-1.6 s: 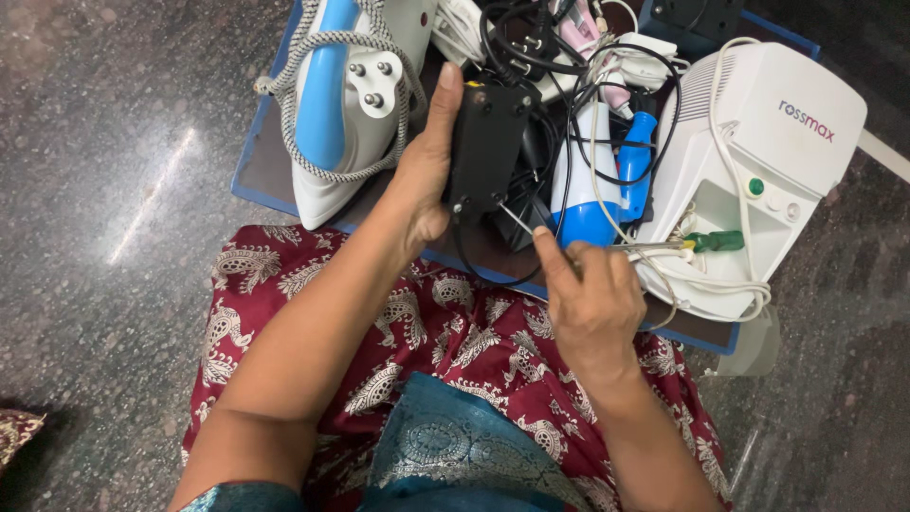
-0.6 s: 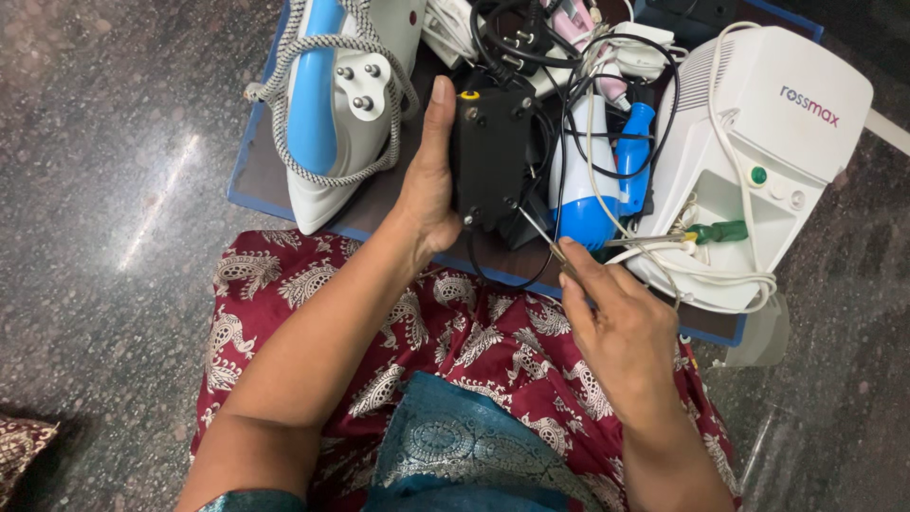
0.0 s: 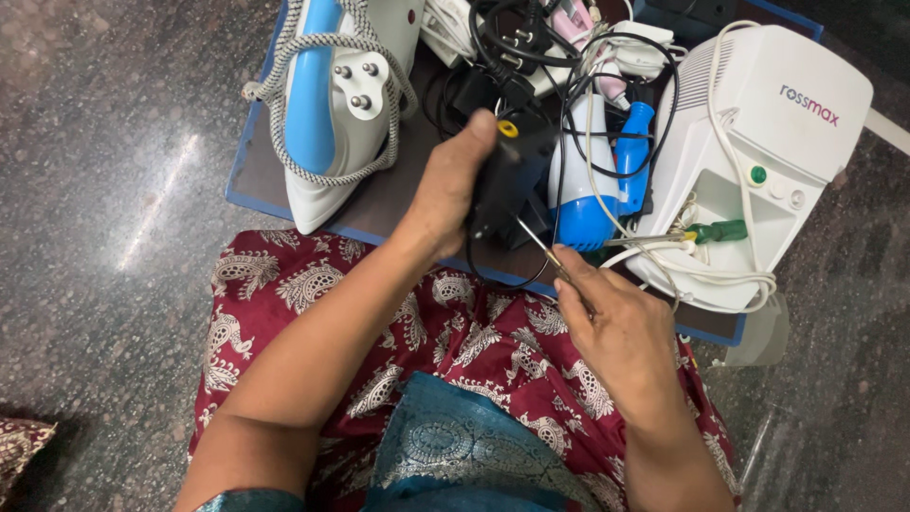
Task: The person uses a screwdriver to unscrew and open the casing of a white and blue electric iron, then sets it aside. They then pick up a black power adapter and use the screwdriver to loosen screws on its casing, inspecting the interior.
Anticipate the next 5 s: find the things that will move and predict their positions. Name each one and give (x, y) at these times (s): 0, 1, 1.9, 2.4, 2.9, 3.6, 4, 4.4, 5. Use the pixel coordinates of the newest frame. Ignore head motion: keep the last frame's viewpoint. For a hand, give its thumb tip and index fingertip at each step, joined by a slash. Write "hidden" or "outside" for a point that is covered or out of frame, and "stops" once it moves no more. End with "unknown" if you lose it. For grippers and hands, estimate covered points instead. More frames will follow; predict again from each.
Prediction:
black power adapter: (508, 174) (504, 151) (510, 158) (479, 139) (493, 162) (511, 178) (517, 180) (517, 179) (506, 168)
brown-handled screwdriver: (557, 263) (548, 248) (558, 239) (550, 275) (524, 267) (507, 279) (510, 281) (512, 287) (515, 276)
left hand: (484, 117)/(517, 145) (474, 94)/(512, 128) (489, 100)/(516, 128) (407, 79)/(495, 90) (439, 109)/(503, 123) (504, 158)/(506, 145) (506, 156)/(516, 142) (502, 146)/(513, 155) (487, 124)/(509, 140)
right hand: (561, 282)/(562, 246) (551, 263)/(555, 235) (561, 239)/(551, 241) (560, 268)/(534, 266) (529, 287)/(529, 259) (520, 290)/(504, 273) (511, 299)/(511, 270) (523, 286)/(504, 272) (515, 290)/(529, 267)

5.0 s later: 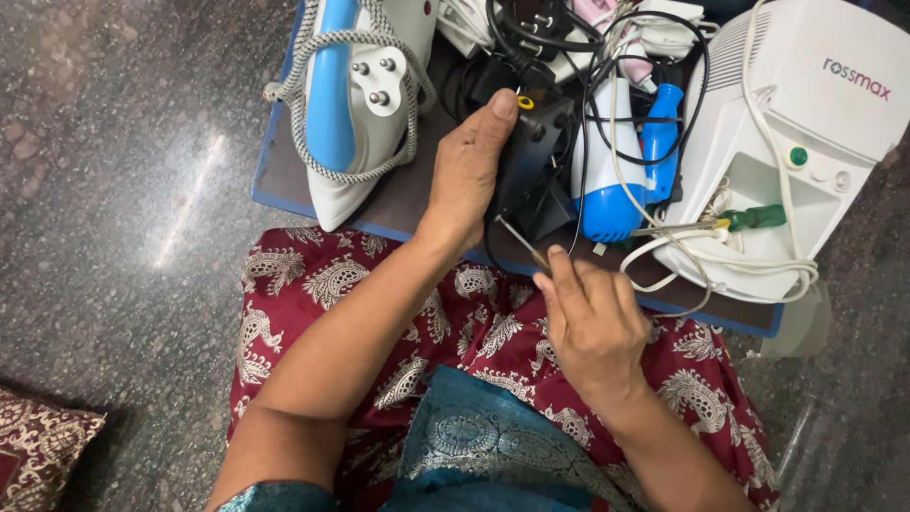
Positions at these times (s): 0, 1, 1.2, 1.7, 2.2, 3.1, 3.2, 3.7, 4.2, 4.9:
black power adapter: (530, 149) (537, 183) (541, 186) (539, 191) (539, 195) (524, 200) (524, 203) (529, 209) (530, 209) (529, 193)
brown-handled screwdriver: (542, 262) (606, 243) (604, 240) (602, 241) (604, 241) (604, 244) (602, 244) (601, 243) (605, 246) (589, 265)
left hand: (509, 103)/(533, 120) (530, 128)/(551, 159) (536, 131)/(554, 165) (537, 134)/(557, 176) (545, 140)/(561, 174) (517, 122)/(545, 174) (524, 128)/(545, 186) (537, 141)/(549, 200) (539, 142)/(548, 201) (541, 176)/(534, 151)
right hand: (542, 277)/(556, 252) (604, 264)/(622, 227) (600, 260)/(616, 223) (594, 265)/(610, 223) (599, 263)/(614, 221) (606, 269)/(624, 236) (603, 268)/(621, 234) (606, 269)/(620, 236) (608, 270)/(625, 237) (585, 290)/(607, 257)

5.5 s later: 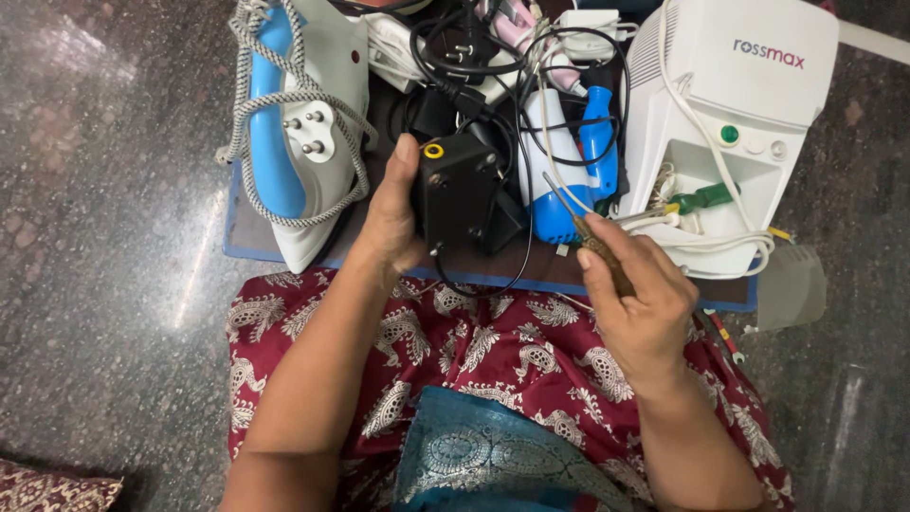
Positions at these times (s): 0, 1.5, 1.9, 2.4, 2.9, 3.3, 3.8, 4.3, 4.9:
black power adapter: (456, 192) (472, 205) (475, 203) (474, 204) (475, 214) (443, 153) (496, 164) (515, 181) (489, 185)
brown-handled screwdriver: (586, 232) (559, 237) (558, 248) (559, 247) (585, 227) (569, 254) (567, 241) (565, 242) (525, 276)
left hand: (401, 143)/(467, 157) (460, 172)/(478, 173) (473, 195)/(470, 168) (467, 192)/(478, 173) (436, 154)/(480, 172) (384, 155)/(435, 113) (463, 168)/(462, 148) (486, 169)/(484, 160) (466, 163)/(500, 161)
right hand: (580, 253)/(592, 219) (570, 258)/(564, 230) (572, 256)/(558, 235) (562, 258)/(557, 227) (591, 236)/(567, 221) (529, 276)/(545, 235) (542, 259)/(534, 244) (542, 258)/(536, 244) (517, 277)/(514, 252)

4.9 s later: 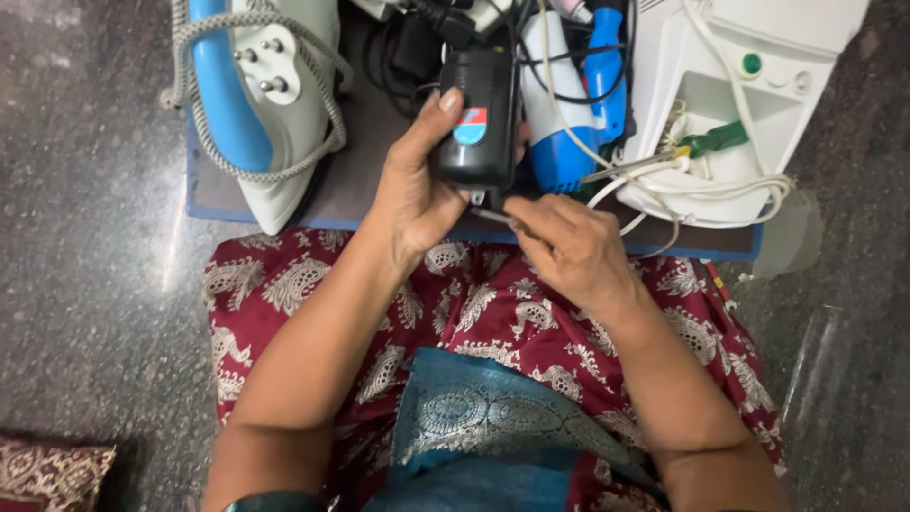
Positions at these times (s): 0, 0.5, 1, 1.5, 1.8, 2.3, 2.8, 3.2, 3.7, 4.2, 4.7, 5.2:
black power adapter: (476, 119) (453, 123) (450, 130) (496, 140) (495, 143) (536, 175) (357, 35) (381, 78) (411, 91) (404, 91) (416, 110) (419, 104)
brown-handled screwdriver: (520, 225) (564, 189) (525, 213) (577, 188) (586, 173) (599, 216) (503, 181) (497, 198) (496, 194) (492, 199) (486, 204) (471, 205)
left hand: (449, 92)/(489, 91) (400, 86)/(457, 94) (395, 90)/(451, 92) (484, 136)/(474, 78) (508, 140)/(450, 89) (526, 156)/(489, 80) (333, 45)/outside (349, 62)/(371, 26) (384, 78)/(401, 36) (378, 77)/(400, 49) (422, 110)/(413, 46) (439, 128)/(419, 43)
right hand: (512, 226)/(508, 198) (561, 205)/(543, 176) (541, 240)/(533, 197) (577, 207)/(569, 184) (570, 204)/(569, 166) (599, 170)/(570, 157) (510, 206)/(508, 156) (506, 219)/(503, 182) (502, 217)/(496, 178) (501, 221)/(494, 184) (499, 231)/(483, 198) (482, 217)/(479, 189)

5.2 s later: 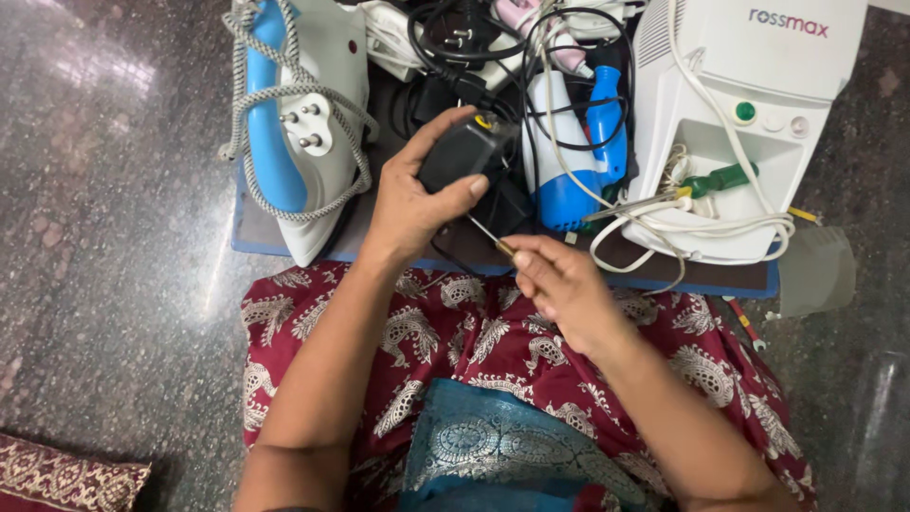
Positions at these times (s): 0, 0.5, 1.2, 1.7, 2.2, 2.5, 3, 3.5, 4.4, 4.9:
black power adapter: (464, 164) (456, 161) (460, 162) (470, 172) (471, 172) (473, 175) (478, 179) (476, 174) (484, 192) (487, 195)
brown-handled screwdriver: (506, 249) (508, 254) (511, 260) (519, 266) (497, 261) (498, 261) (507, 273) (504, 278) (587, 219) (584, 220)
left hand: (480, 184)/(466, 113) (467, 170)/(459, 115) (466, 168)/(459, 118) (474, 171)/(468, 122) (461, 154)/(474, 135) (468, 163)/(476, 133) (489, 183)/(477, 138) (489, 179)/(475, 132) (469, 168)/(495, 150) (482, 183)/(495, 152)
right hand: (516, 261)/(515, 235) (513, 263)/(524, 249) (507, 271)/(529, 251) (512, 269)/(532, 246) (508, 285)/(508, 249) (508, 285)/(506, 250) (519, 290)/(514, 268) (515, 282)/(503, 276) (592, 237)/(597, 201) (592, 241)/(595, 204)

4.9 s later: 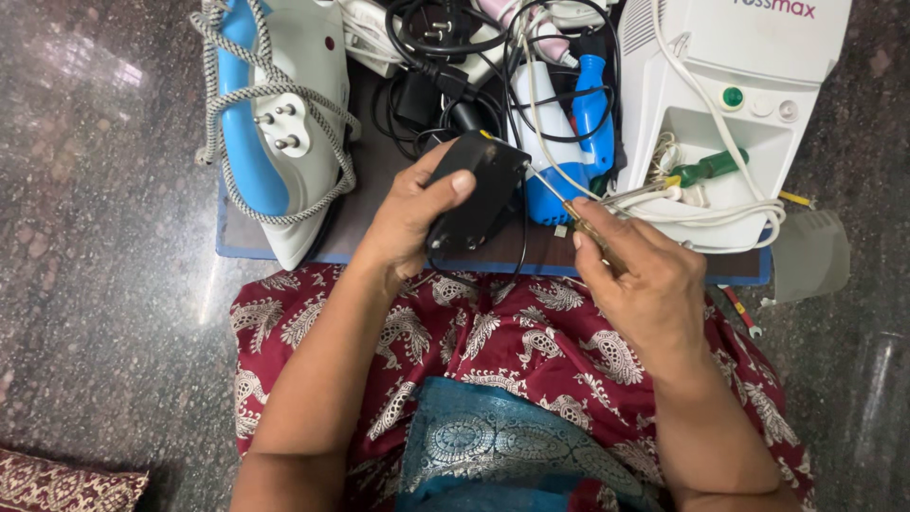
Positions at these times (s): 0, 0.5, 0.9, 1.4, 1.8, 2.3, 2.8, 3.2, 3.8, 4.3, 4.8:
black power adapter: (476, 191) (474, 173) (474, 186) (475, 190) (474, 190) (469, 192) (468, 179) (472, 181) (427, 148) (433, 155) (442, 162)
brown-handled screwdriver: (576, 213) (563, 203) (565, 211) (562, 211) (562, 211) (557, 210) (558, 220) (564, 226) (519, 245) (509, 247) (511, 252)
left hand: (470, 179)/(484, 146) (486, 195)/(475, 131) (478, 188)/(483, 145) (482, 194)/(486, 150) (483, 194)/(485, 149) (486, 200)/(481, 151) (488, 206)/(475, 140) (493, 212)/(479, 141) (392, 124)/(421, 120) (406, 135)/(429, 117) (443, 158)/(436, 110)
right hand: (584, 234)/(586, 196) (578, 215)/(568, 206) (568, 228)/(579, 192) (568, 230)/(578, 194) (566, 230)/(576, 194) (573, 230)/(568, 205) (557, 237)/(574, 211) (579, 228)/(557, 236) (529, 263)/(527, 230) (517, 266)/(512, 233) (518, 273)/(516, 241)

